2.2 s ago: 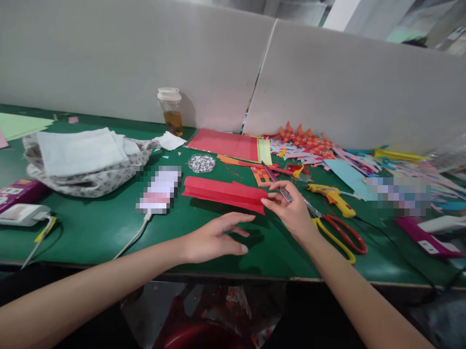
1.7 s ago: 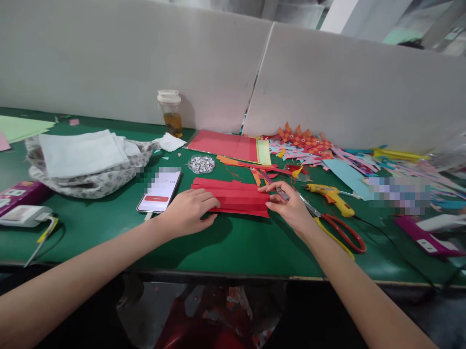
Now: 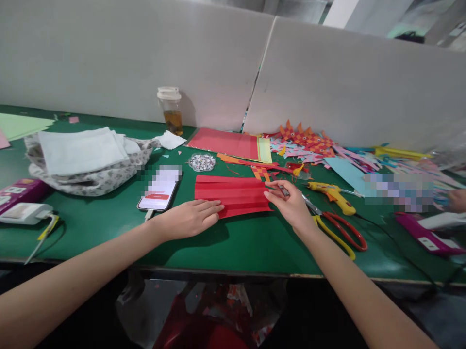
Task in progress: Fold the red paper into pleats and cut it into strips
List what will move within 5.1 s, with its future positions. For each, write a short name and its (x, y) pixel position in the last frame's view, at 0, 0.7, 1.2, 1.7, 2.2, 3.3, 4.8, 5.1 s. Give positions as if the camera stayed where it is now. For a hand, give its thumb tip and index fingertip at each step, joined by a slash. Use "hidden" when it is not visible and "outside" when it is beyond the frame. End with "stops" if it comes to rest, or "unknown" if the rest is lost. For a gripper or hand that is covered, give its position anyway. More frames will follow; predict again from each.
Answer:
slim metal craft knife: (279, 188) (272, 180) (260, 186) (261, 184) (259, 183) (259, 202) (279, 202) (296, 199)
left hand: (209, 220)/(217, 218) (214, 219)/(221, 216) (205, 206)/(193, 204) (207, 210)/(203, 177) (209, 216)/(217, 186) (210, 215)/(216, 196) (211, 214)/(216, 202) (210, 215)/(216, 201)
right hand: (265, 191)/(271, 187) (260, 198)/(263, 189) (252, 211)/(253, 199) (253, 210)/(253, 197) (251, 209)/(254, 197) (262, 199)/(260, 201) (278, 197)/(279, 201) (289, 195)/(291, 199)

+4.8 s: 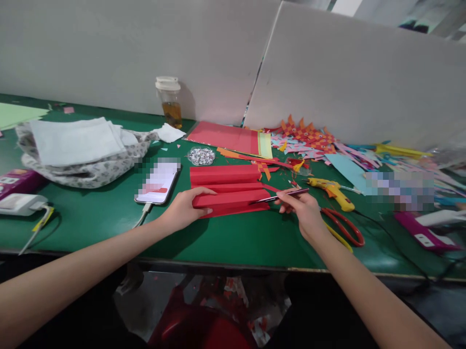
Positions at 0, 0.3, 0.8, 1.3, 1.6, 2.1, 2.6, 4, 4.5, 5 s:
slim metal craft knife: (279, 197) (296, 194) (305, 194) (326, 188) (265, 200) (263, 198) (262, 192) (258, 196) (264, 196) (291, 191)
left hand: (210, 208)/(215, 196) (209, 209)/(215, 195) (211, 208)/(215, 196) (210, 209)/(215, 196) (207, 209)/(215, 196) (210, 207)/(214, 189) (209, 210)/(216, 185) (212, 211)/(222, 207) (210, 211)/(218, 212) (210, 211)/(216, 214)
right hand: (279, 192)/(280, 196) (290, 190)/(292, 194) (303, 190)/(305, 192) (329, 180)/(324, 185) (272, 192)/(269, 200) (268, 190)/(266, 199) (272, 182)/(271, 191) (263, 186)/(261, 196) (269, 187)/(271, 196) (289, 183)/(288, 190)

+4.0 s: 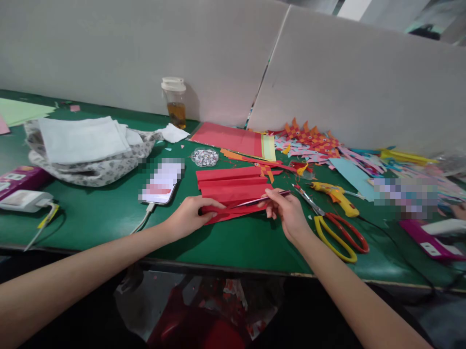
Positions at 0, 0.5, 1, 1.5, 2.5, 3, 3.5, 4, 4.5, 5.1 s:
slim metal craft knife: (262, 200) (268, 200) (295, 195) (307, 195) (255, 203) (276, 200) (302, 197) (319, 196) (294, 199) (298, 205)
left hand: (215, 213)/(225, 209) (213, 213)/(221, 214) stops
right hand: (268, 190)/(265, 200) (273, 191)/(274, 200) (294, 187)/(292, 194) (311, 187)/(310, 193) (262, 198)/(258, 203) (285, 194)/(284, 199) (305, 193)/(302, 196) (330, 190)/(328, 195) (299, 195)/(298, 199) (301, 200)/(300, 205)

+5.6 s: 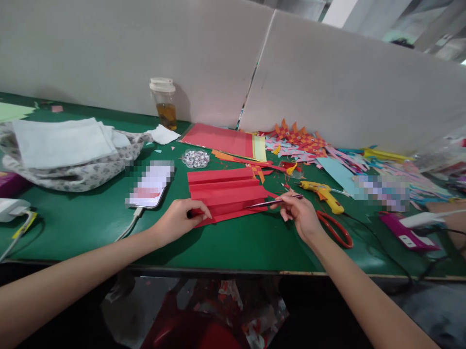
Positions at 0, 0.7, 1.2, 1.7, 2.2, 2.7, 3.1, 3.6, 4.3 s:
slim metal craft knife: (277, 202) (280, 202) (289, 199) (281, 203) (277, 200) (278, 200) (289, 199) (287, 201) (246, 205)
right hand: (283, 197)/(281, 201) (287, 198)/(285, 202) (292, 195)/(290, 199) (285, 198)/(283, 203) (282, 195)/(281, 200) (283, 196)/(281, 200) (292, 195)/(292, 199) (293, 196)/(291, 200) (253, 200)/(248, 205)

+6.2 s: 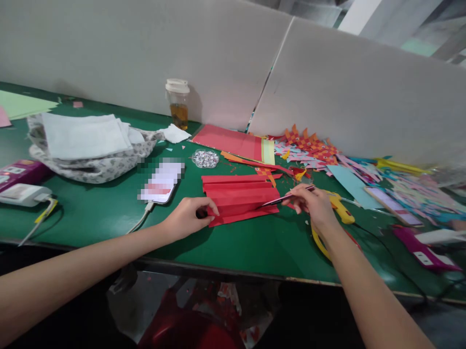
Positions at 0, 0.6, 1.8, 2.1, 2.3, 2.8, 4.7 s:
slim metal craft knife: (288, 196) (253, 205) (253, 205) (264, 201) (290, 198) (285, 196) hidden
right hand: (293, 190)/(292, 196) (257, 200)/(256, 205) (259, 199)/(257, 205) (269, 194)/(269, 201) (294, 190)/(293, 196) (287, 191)/(285, 196) (358, 270)/(340, 289)

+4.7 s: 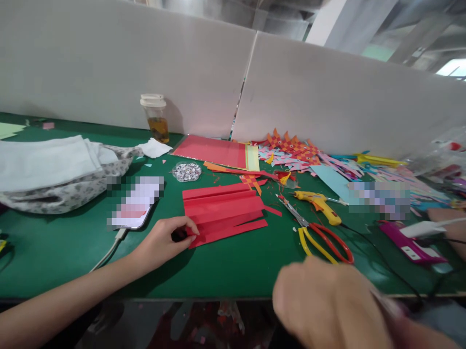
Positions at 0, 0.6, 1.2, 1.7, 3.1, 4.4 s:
slim metal craft knife: hidden (234, 228) (229, 228) (252, 218) (245, 222) (262, 218)
right hand: (324, 308)/(313, 328) (236, 221)/(236, 231) (230, 220)/(232, 229) (258, 210)/(257, 218) (247, 215)/(249, 223) (266, 207)/(267, 216)

